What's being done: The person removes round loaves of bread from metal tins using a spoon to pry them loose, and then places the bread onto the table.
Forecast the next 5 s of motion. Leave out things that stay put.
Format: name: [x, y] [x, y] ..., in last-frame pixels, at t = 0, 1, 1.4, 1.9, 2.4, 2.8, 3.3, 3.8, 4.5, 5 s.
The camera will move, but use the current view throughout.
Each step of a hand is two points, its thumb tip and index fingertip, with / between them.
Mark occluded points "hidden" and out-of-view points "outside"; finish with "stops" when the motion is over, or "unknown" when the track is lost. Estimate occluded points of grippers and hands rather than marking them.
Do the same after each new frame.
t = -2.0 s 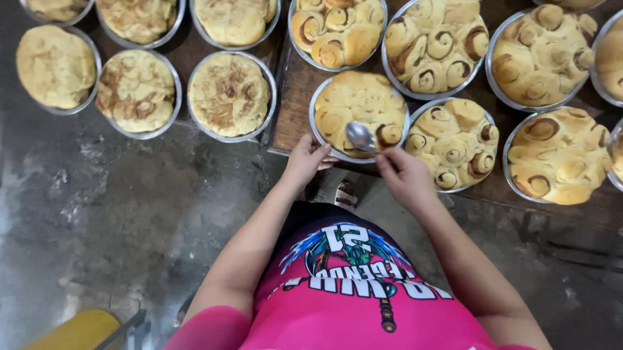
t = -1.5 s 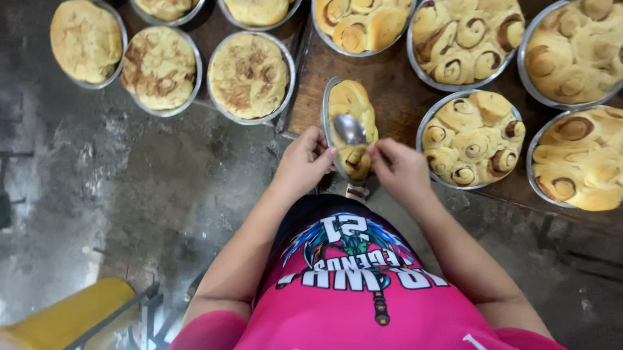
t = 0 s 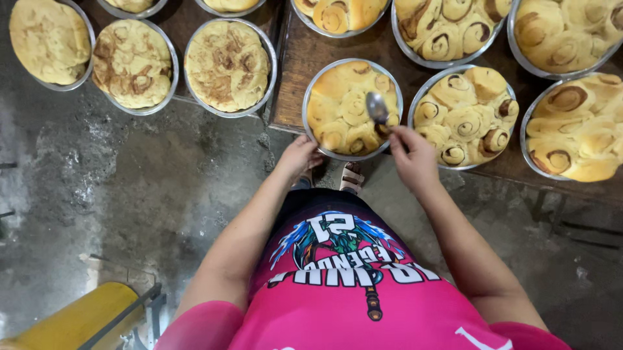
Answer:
metal spoon: [378, 109] [343, 149] [337, 141] [333, 150] [336, 128] [337, 134] [346, 126] [353, 130] [351, 134] [348, 137]
small round swirl loaf: [352, 108] [345, 119] [340, 101] [338, 108] [343, 103] [348, 110] [353, 106] [360, 107] [358, 113] [356, 121]
small round metal tin: [352, 110] [332, 125] [325, 105] [322, 111] [327, 106] [329, 109] [336, 102] [342, 104] [342, 108] [339, 116]
left hand: [318, 141]/[321, 139] [320, 115]/[310, 122] [323, 129]/[314, 137] [319, 127]/[307, 132] [322, 138]/[313, 141] [326, 141]/[317, 139] [333, 138]/[321, 141] [337, 150]/[325, 152] [337, 132]/[325, 137] [341, 131]/[328, 136]
right hand: [391, 138]/[391, 132] [362, 165]/[362, 162] [355, 161]/[355, 157] [352, 166]/[353, 162] [353, 150]/[354, 146] [354, 154]/[355, 151] [361, 157]/[361, 155] [365, 157]/[365, 157] [367, 158]/[368, 156] [362, 162]/[361, 160]

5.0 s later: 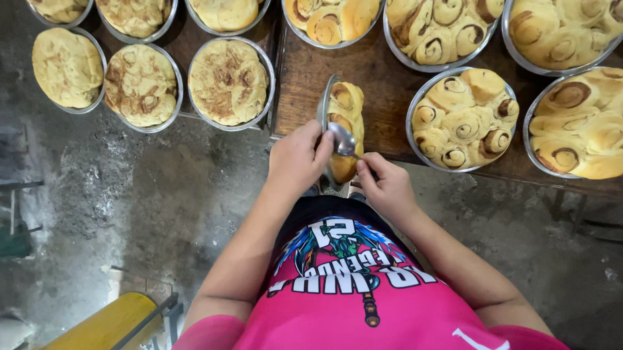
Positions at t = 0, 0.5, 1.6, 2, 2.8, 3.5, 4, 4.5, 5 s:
metal spoon: [344, 140] [343, 136] [339, 142] [337, 140] [336, 146] [327, 143] [331, 145] [328, 134] [323, 116]
small round swirl loaf: [347, 124] [344, 118] [342, 118] [340, 117] [340, 124] [328, 115] [334, 118] [328, 113] [323, 99]
small round metal tin: [329, 122] [327, 115] [325, 113] [323, 113] [325, 115] [311, 112] [318, 114] [310, 110] [303, 101]
left hand: [332, 137]/[320, 143] [329, 140]/[317, 150] [326, 137]/[314, 145] [325, 138]/[316, 145] [324, 136]/[313, 138] [319, 140]/[308, 148] [322, 141]/[309, 146] [315, 132]/[305, 138] [315, 138]/[307, 140]
right hand: [360, 164]/[360, 161] [359, 161]/[356, 162] [357, 161]/[360, 162] [357, 159]/[360, 160] [354, 167]/[360, 170] [346, 160]/[352, 161] [352, 163]/[359, 164] [350, 156]/[356, 157] [345, 139]/[349, 135]

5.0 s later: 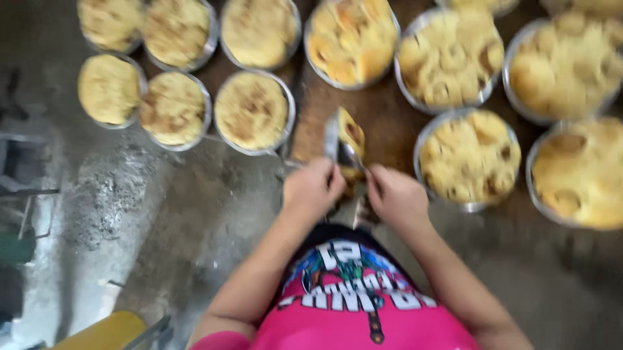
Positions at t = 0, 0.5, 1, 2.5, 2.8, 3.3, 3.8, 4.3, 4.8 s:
metal spoon: [350, 156] [363, 172] [345, 177] [416, 141] [394, 137] [382, 122] [370, 109] [403, 127] [411, 161]
small round swirl loaf: [351, 141] [334, 186] [343, 154] [371, 144] [382, 159] [382, 151] [317, 147] [329, 169] [329, 169]
small round metal tin: [334, 141] [322, 181] [330, 150] [356, 138] [361, 146] [309, 161] [320, 150] [330, 169] [330, 169]
golden round swirl loaf: [351, 41] [351, 41] [351, 41] [351, 41] [351, 41] [351, 41] [351, 41] [351, 41] [358, 63]
round metal tin: [351, 45] [351, 45] [351, 45] [351, 45] [351, 45] [351, 45] [351, 45] [351, 45] [356, 66]
left hand: [340, 173]/[333, 175] [352, 170]/[343, 171] [334, 165]/[326, 169] [367, 176]/[356, 179] [372, 184]/[361, 185] [285, 174]/[287, 177] [310, 176]/[313, 178] [297, 169]/[292, 161] [322, 99]/[323, 98]
right hand: [368, 178]/[372, 175] [376, 189]/[381, 187] [360, 188]/[368, 191] [387, 177]/[403, 146] [388, 173]/[391, 149] [442, 152]/[409, 140] [368, 125]/[364, 132] [411, 148]/[417, 147] [427, 190]/[431, 173]

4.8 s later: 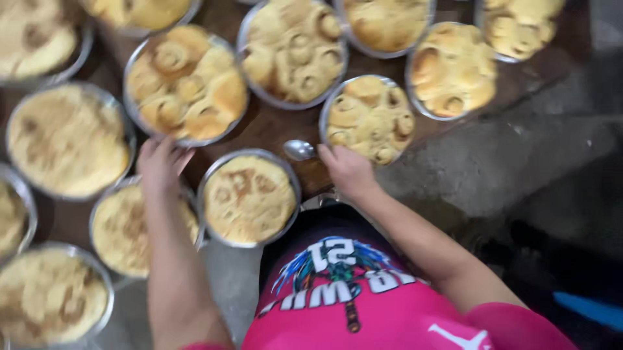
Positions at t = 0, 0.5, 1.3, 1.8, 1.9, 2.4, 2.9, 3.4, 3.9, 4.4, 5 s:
metal spoon: [301, 150] [314, 157] [313, 184] [326, 202] [325, 191] [330, 200] [326, 197] [328, 170] [324, 189] [320, 184] [315, 192]
golden round swirl loaf: [187, 85] [202, 176] [324, 186] [323, 183] [324, 179] [320, 177] [320, 170] [317, 163] [314, 164] [308, 158] [305, 166]
round metal tin: [186, 88] [196, 187] [313, 196] [311, 193] [312, 189] [306, 185] [306, 177] [308, 176] [298, 172] [298, 170] [295, 177]
left hand: [171, 138]/[171, 135] [167, 235]/[167, 234] [306, 208]/[299, 211] [303, 199]/[295, 203] [305, 194]/[296, 199] [314, 193]/[303, 201] [321, 188]/[306, 194] [307, 157]/[290, 163] [308, 168]/[295, 176] [293, 156]/[279, 160] [289, 161]/[278, 165]
right hand: [330, 165]/[324, 150] [339, 167]/[334, 152] [340, 198]/[340, 197] [353, 208]/[350, 204] [351, 199]/[348, 193] [351, 206]/[346, 201] [344, 200]/[342, 196] [352, 186]/[350, 185] [345, 196]/[346, 194] [340, 188]/[339, 185] [338, 199]/[339, 197]

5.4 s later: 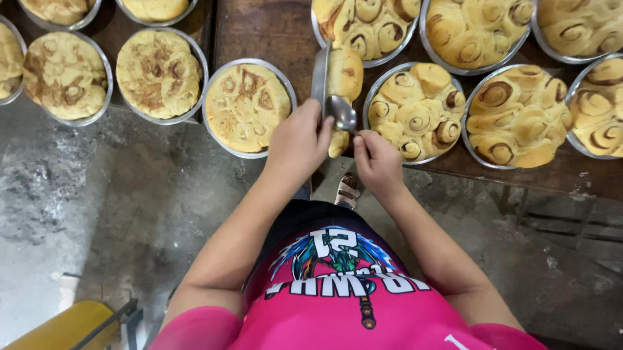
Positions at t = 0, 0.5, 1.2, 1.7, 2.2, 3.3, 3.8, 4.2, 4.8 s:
metal spoon: [343, 114] [329, 126] [336, 128] [333, 115] [327, 122] [338, 109] [370, 72] [337, 22] outside
golden round swirl loaf: [344, 95] [329, 97] [331, 86] [339, 79] [329, 82] [328, 82] [348, 100] [393, 80] [233, 37]
round metal tin: [322, 89] [312, 102] [314, 92] [323, 73] [310, 87] [304, 75] [328, 81] [230, 96] [228, 53]
left hand: [334, 115]/[319, 111] [313, 85]/[298, 86] [319, 95]/[309, 98] [331, 86]/[311, 89] [312, 67]/[298, 71] [311, 102]/[294, 88] [328, 121]/[320, 97] [186, 106]/[173, 107] [201, 88]/[210, 94]
right hand: [357, 140]/[357, 139] [353, 143]/[355, 142] [352, 145]/[353, 146] [347, 134]/[347, 132] [345, 141]/[345, 138] [349, 131]/[350, 126] [343, 148]/[372, 77] [412, 77]/[393, 56] outside

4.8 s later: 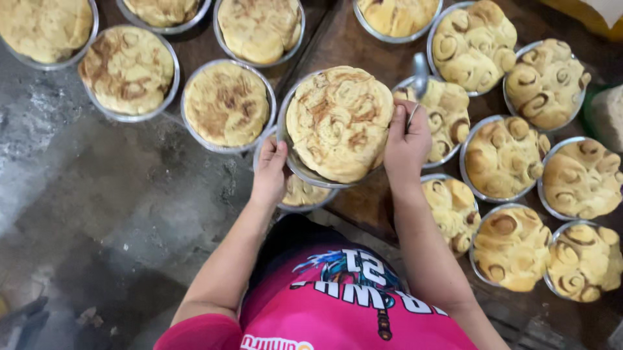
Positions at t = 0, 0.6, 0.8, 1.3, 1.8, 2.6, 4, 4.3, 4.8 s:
metal spoon: [419, 78] [417, 63] [419, 58] outside [519, 148] [383, 217] [382, 206] [375, 213] [376, 209]
golden round swirl loaf: [340, 122] [321, 96] [328, 89] [339, 73] stops
round metal tin: [329, 131] [319, 102] [326, 95] [338, 77] stops
flat-topped round swirl loaf: [397, 14] [397, 14] [389, 11] [412, 5] [402, 128] [371, 205] [379, 184] [375, 194] [381, 185]
round metal tin: [397, 18] [397, 18] [388, 17] [424, 13] [401, 133] [358, 202] [366, 183] [360, 197] [366, 187]
left hand: [282, 143]/[286, 150] [282, 103]/[285, 111] [288, 101]/[288, 105] [296, 115]/[290, 97] [340, 163]/[344, 165] [368, 216]/[357, 216] [382, 202]/[365, 196] [377, 192]/[364, 193] [381, 199]/[362, 190]
right hand: [400, 109]/[398, 103] [402, 73]/[402, 71] [397, 54]/[394, 49] [436, 9]/[440, 10] [460, 182]/[466, 176] [394, 243]/[389, 247] [393, 232]/[387, 237] [386, 238]/[383, 245] [385, 232]/[382, 237]

